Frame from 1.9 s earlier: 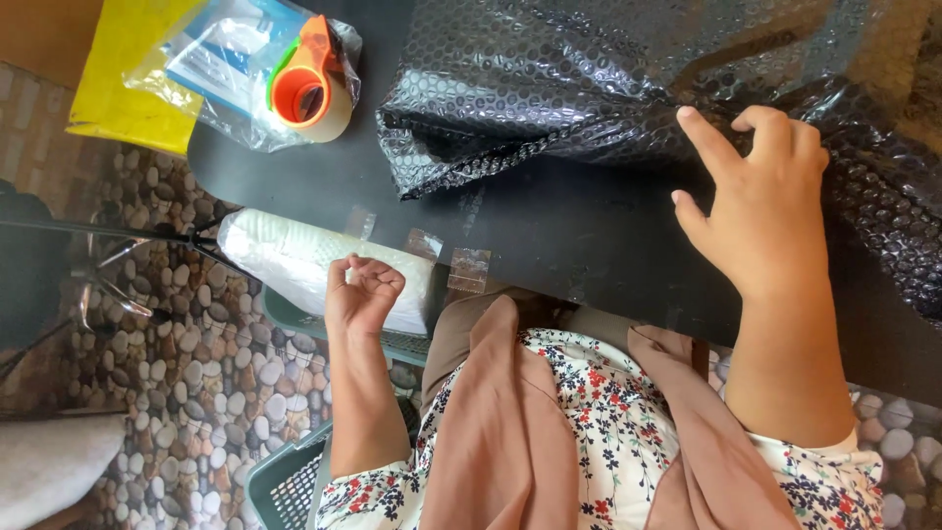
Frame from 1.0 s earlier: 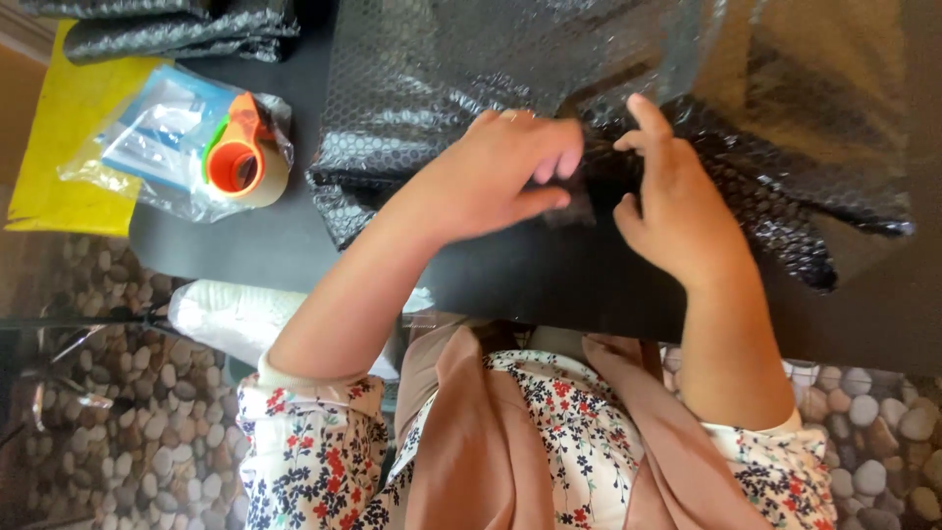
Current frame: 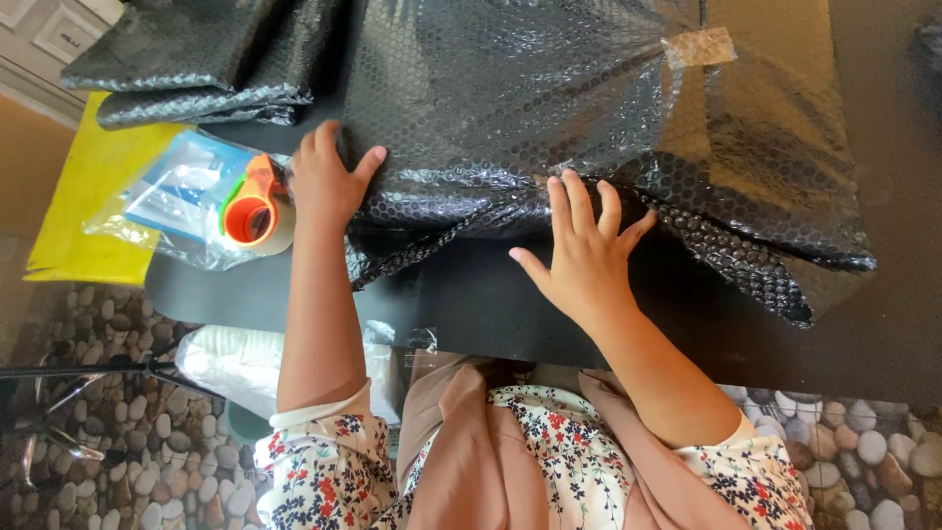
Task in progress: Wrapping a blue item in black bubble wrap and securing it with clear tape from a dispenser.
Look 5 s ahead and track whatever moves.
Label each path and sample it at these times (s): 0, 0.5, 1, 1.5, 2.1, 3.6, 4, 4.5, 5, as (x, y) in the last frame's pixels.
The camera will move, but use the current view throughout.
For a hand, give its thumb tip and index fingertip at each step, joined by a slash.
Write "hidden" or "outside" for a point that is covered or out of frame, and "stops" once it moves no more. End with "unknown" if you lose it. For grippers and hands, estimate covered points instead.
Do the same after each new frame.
black bubble-wrapped package: (596, 110) (607, 113) (651, 141) (648, 138) (635, 134) (585, 140) (570, 137) (576, 134) (577, 131)
piece of clear tape: (380, 334) (380, 334) (380, 334) (380, 334) (380, 334) (380, 334) (380, 334) (376, 339) (342, 339)
left hand: (381, 149)/(332, 124) (393, 171)/(348, 153) (387, 301)/(392, 262) (424, 317)/(404, 329) (468, 319)/(460, 288) (419, 243)/(373, 197) (336, 353)/(323, 355) (376, 349)/(378, 359) (392, 320)/(379, 318)
right hand: (526, 251)/(553, 182) (527, 259)/(559, 183) (486, 319)/(476, 302) (492, 340)/(481, 320) (499, 328)/(498, 334) (436, 214)/(435, 203) (436, 220)/(437, 206) stops

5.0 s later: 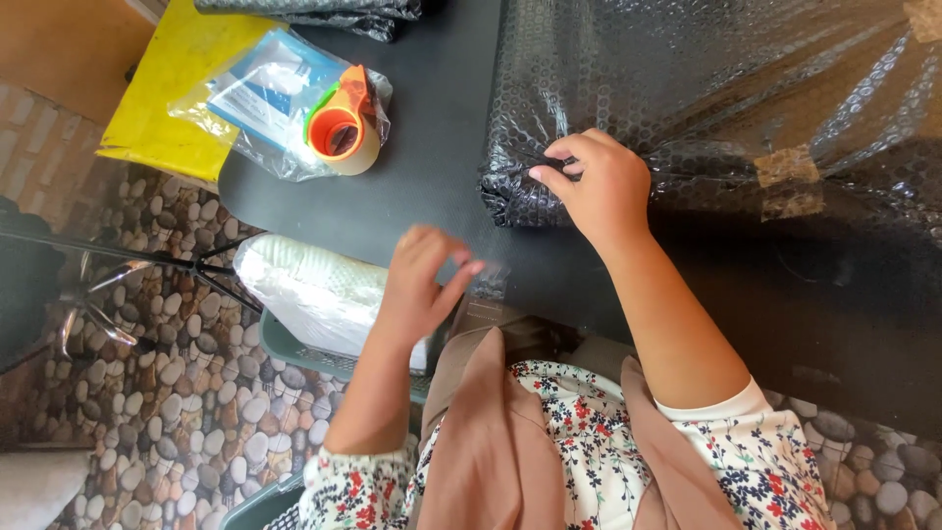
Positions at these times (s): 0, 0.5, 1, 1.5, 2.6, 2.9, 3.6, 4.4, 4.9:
black bubble-wrapped package: (736, 96) (799, 75) (803, 82) (817, 85) (717, 109) (722, 110) (718, 102) (736, 101) (729, 93)
piece of clear tape: (468, 265) (517, 180) (519, 184) (434, 97) stops
left hand: (480, 264)/(468, 259) (526, 201)/(512, 169) (535, 211)/(529, 163) (551, 255)/(544, 164) (761, 335)/(799, 352) (753, 355)/(811, 345) (767, 358)/(778, 367) (883, 353)/(890, 361) (844, 310)/(883, 282)
right hand: (541, 171)/(550, 151) (545, 172)/(553, 156) (544, 174)/(552, 159) (705, 176)/(696, 164) (891, 408)/(918, 376) (830, 399)/(841, 372) (826, 394)/(837, 353) (770, 338)/(796, 309) (819, 316)/(880, 327)

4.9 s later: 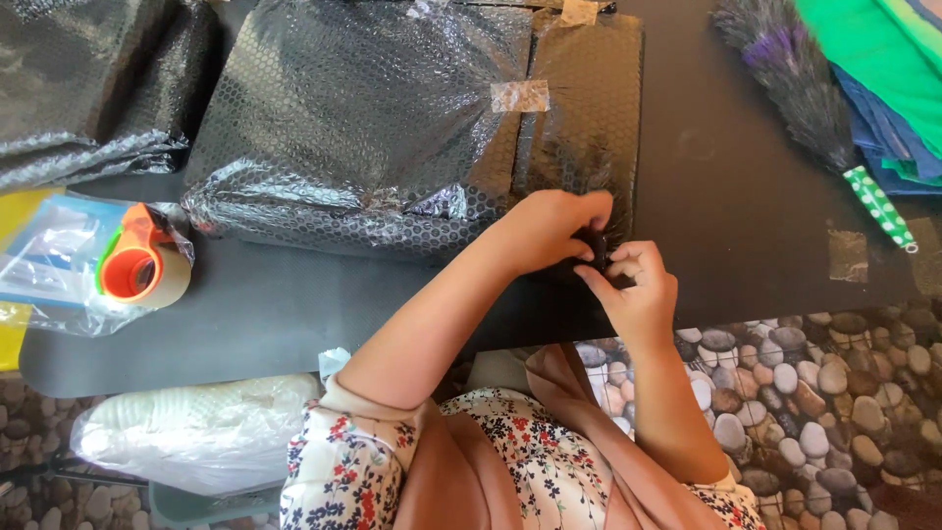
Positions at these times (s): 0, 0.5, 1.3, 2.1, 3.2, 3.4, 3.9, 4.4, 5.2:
black bubble-wrapped package: (434, 130) (433, 136) (451, 162) (435, 160) (435, 130) (439, 132) (428, 138) (448, 156) (434, 160)
feather duster with green handle: (814, 110) (814, 110) (814, 110) (814, 110) (814, 110) (814, 110) (814, 110) (814, 110) (327, 181)
piece of clear tape: (334, 364) (332, 365) (328, 368) (413, 348) (574, 235) (580, 221) stops
left hand: (590, 257)/(600, 226) (501, 260)/(503, 216) (333, 388)/(333, 397) (447, 357)/(426, 352) (579, 287)/(577, 233) (522, 254)/(522, 198) (216, 198)/(184, 185) (234, 278)/(205, 254) (224, 294)/(196, 260)
right hand: (579, 267)/(615, 259) (592, 259)/(594, 238) (601, 263)/(607, 243) (599, 259)/(596, 243) (583, 259)/(587, 240) (590, 264)/(593, 240) (580, 270)/(606, 212) (800, 138)/(854, 101) (510, 192)/(475, 163)

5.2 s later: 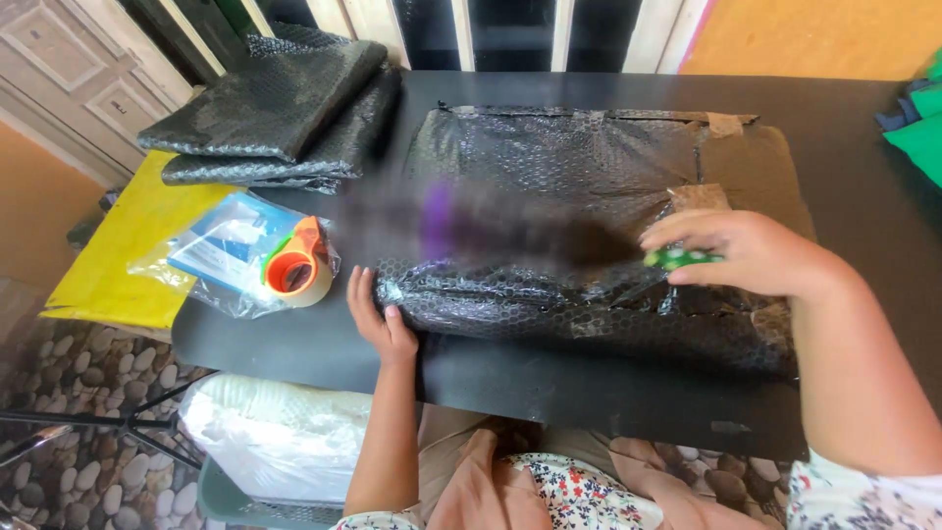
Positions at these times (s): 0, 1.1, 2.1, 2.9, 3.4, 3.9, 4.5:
black bubble-wrapped package: (596, 236) (596, 233) (600, 239) (592, 250) (607, 234) (624, 211) (624, 205)
feather duster with green handle: (523, 236) (490, 249) (502, 243) (699, 204) (675, 237) (707, 275) (773, 297)
right hand: (674, 280)/(645, 247) (629, 275)/(609, 251) (646, 265)/(635, 251) (859, 246)/(872, 246) (846, 231)/(845, 229) (903, 236)/(884, 232) outside

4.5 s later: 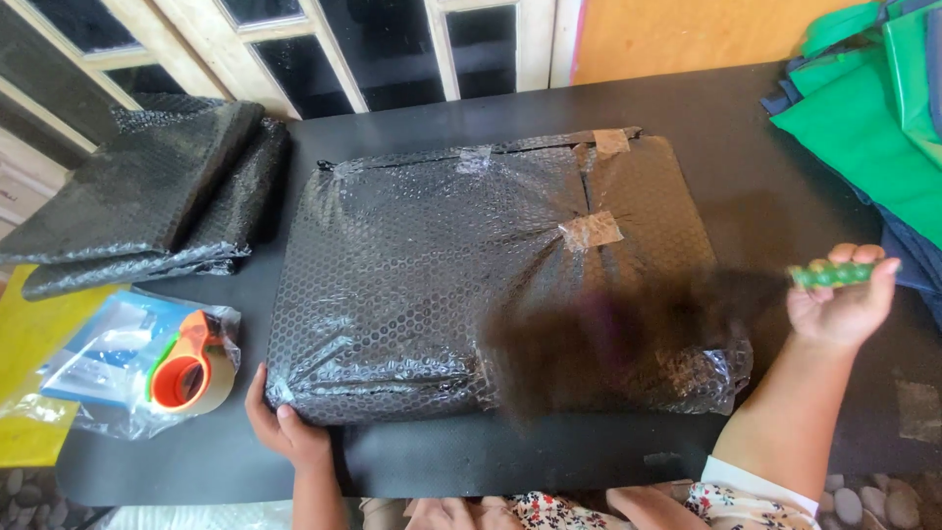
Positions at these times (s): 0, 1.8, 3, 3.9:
feather duster with green handle: (684, 317) hidden (567, 123) (296, 284)
left hand: (279, 408)/(261, 372) (276, 263)/(278, 254) (253, 288)/(252, 285) (203, 310)/(222, 282)

